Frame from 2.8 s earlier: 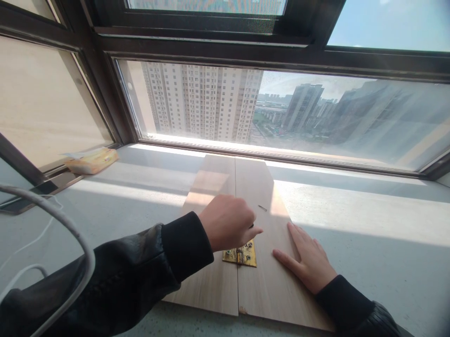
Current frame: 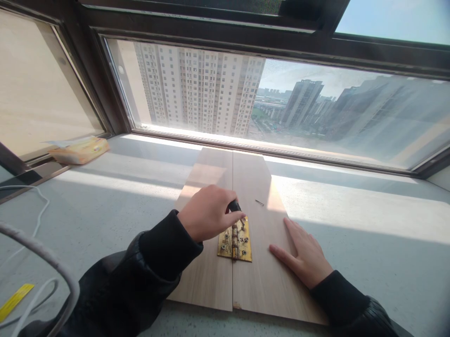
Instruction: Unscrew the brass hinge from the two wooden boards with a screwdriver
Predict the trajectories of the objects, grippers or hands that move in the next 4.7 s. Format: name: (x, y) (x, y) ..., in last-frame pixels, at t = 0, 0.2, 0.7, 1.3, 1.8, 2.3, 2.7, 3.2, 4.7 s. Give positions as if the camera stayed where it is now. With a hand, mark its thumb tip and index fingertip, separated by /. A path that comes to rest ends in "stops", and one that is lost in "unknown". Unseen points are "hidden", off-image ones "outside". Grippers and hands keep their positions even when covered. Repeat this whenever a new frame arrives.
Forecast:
black-handled screwdriver: (235, 206) (234, 207) (232, 207) (215, 187) (213, 186) (212, 185) (212, 184) (217, 189) (242, 223)
small metal screw: (243, 227) (244, 227) (242, 226) (242, 225) (242, 237) (242, 238) (242, 241) (257, 206) (246, 190)
left hand: (248, 215)/(235, 215) (250, 205)/(236, 206) (248, 211)/(223, 217) (229, 185)/(204, 198) (228, 183)/(203, 196) (230, 183)/(205, 196) (230, 182)/(204, 196) (230, 190)/(210, 199) (246, 230)/(249, 226)
right hand: (273, 243)/(284, 220) (273, 243)/(284, 220) (250, 232)/(257, 235) (248, 224)/(241, 225) (246, 237)/(251, 238) (244, 241)/(254, 253) (246, 242)/(250, 252) (262, 207)/(266, 211) (274, 234)/(277, 247)

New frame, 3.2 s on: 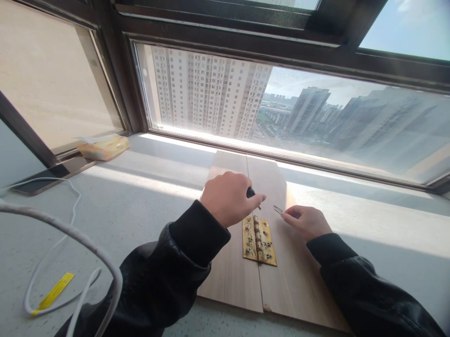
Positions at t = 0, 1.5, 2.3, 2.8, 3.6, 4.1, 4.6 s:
black-handled screwdriver: (251, 194) (275, 228) (284, 230) (288, 229) (286, 226) (286, 231) (289, 236)
small metal screw: (278, 212) (264, 194) stops
left hand: (266, 195)/(243, 203) (280, 235)/(280, 232) (293, 241)/(275, 236) (300, 235)/(276, 227) (301, 231)/(286, 225) (305, 233)/(269, 234) (299, 245)/(278, 234)
right hand: (282, 213)/(286, 218) (300, 241)/(301, 254) stops

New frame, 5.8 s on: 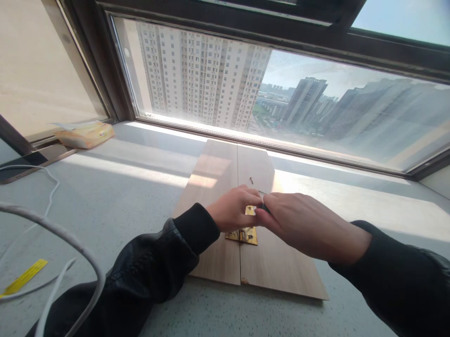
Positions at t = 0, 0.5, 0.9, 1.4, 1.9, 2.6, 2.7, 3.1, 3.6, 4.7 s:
left hand: (270, 221)/(267, 219) (271, 219)/(257, 219) (272, 226)/(269, 222) (271, 230)/(270, 224) (274, 226)/(268, 223) (273, 226)/(272, 222) (271, 226)/(271, 224) (274, 223)/(269, 220) stops
right hand: (257, 212)/(272, 222) (258, 207)/(279, 223) (261, 215)/(278, 218) (262, 221)/(267, 217) (259, 210)/(281, 227) (261, 210)/(280, 222) (261, 212)/(278, 220) (260, 211)/(281, 223) (263, 207)/(285, 221) (265, 208)/(292, 223)

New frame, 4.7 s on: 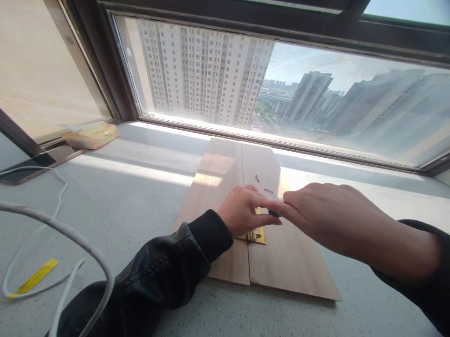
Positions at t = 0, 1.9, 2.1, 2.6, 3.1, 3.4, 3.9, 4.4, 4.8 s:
black-handled screwdriver: (274, 212) (277, 208) (275, 208) (275, 208) (273, 210) (276, 208) (276, 205) (275, 204) (272, 201)
left hand: (283, 224)/(281, 218) (285, 221)/(280, 216) (288, 221)/(281, 216) (284, 225)/(279, 217) (283, 227)/(283, 218) (290, 222)/(273, 216) (292, 224)/(278, 217) (284, 222)/(274, 213) (283, 216)/(278, 210)
right hand: (274, 207)/(303, 222) (280, 214)/(294, 215) (274, 206)/(303, 216) (281, 211)/(284, 214) (280, 210)/(279, 216) (277, 206)/(286, 208) (272, 211)/(281, 208) (271, 211)/(277, 205) (283, 206)/(285, 198)

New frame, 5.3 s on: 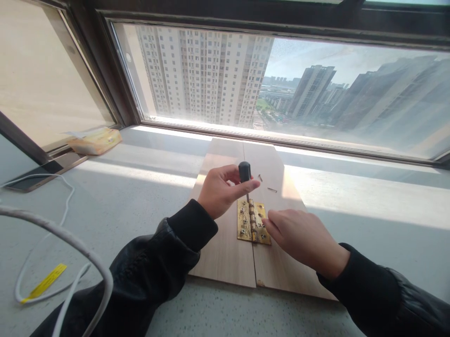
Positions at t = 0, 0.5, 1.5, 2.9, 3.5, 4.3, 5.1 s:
black-handled screwdriver: (245, 177) (219, 195) (235, 206) (281, 233) (282, 233) (278, 232) (286, 236)
small metal screw: (262, 219) (270, 202) (270, 193) stops
left hand: (260, 184)/(253, 183) (229, 196)/(225, 200) (248, 219)/(242, 211) (251, 234)/(253, 227) (284, 246)/(283, 211) (287, 243)/(282, 214) (283, 248)/(298, 213)
right hand: (265, 218)/(277, 231) (273, 197)/(273, 205) (274, 219)/(265, 214) (289, 237)/(277, 235) (290, 237)/(271, 234) (279, 229)/(274, 234) (274, 238)/(284, 240)

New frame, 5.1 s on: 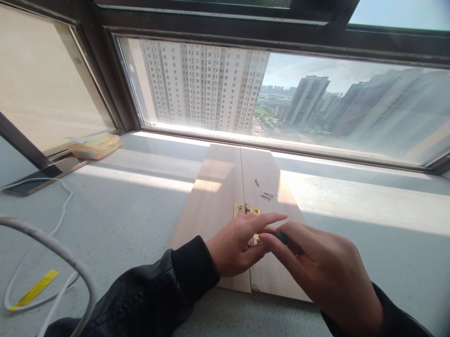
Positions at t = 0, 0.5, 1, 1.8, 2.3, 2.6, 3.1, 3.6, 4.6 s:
left hand: (275, 250)/(290, 216) (276, 249)/(281, 218) (276, 249)/(285, 245) (273, 244)/(280, 238) (276, 250)/(280, 240) (280, 244)/(278, 243) (279, 251)/(276, 246) (278, 241)/(272, 234) (282, 246)/(280, 239)
right hand: (267, 240)/(277, 242) (269, 239)/(267, 241) (270, 245)/(264, 242) (266, 237)/(289, 246) (273, 240)/(281, 242) (273, 237)/(294, 244) (275, 243)/(279, 242) (267, 232)/(290, 248) (275, 241)/(298, 248)

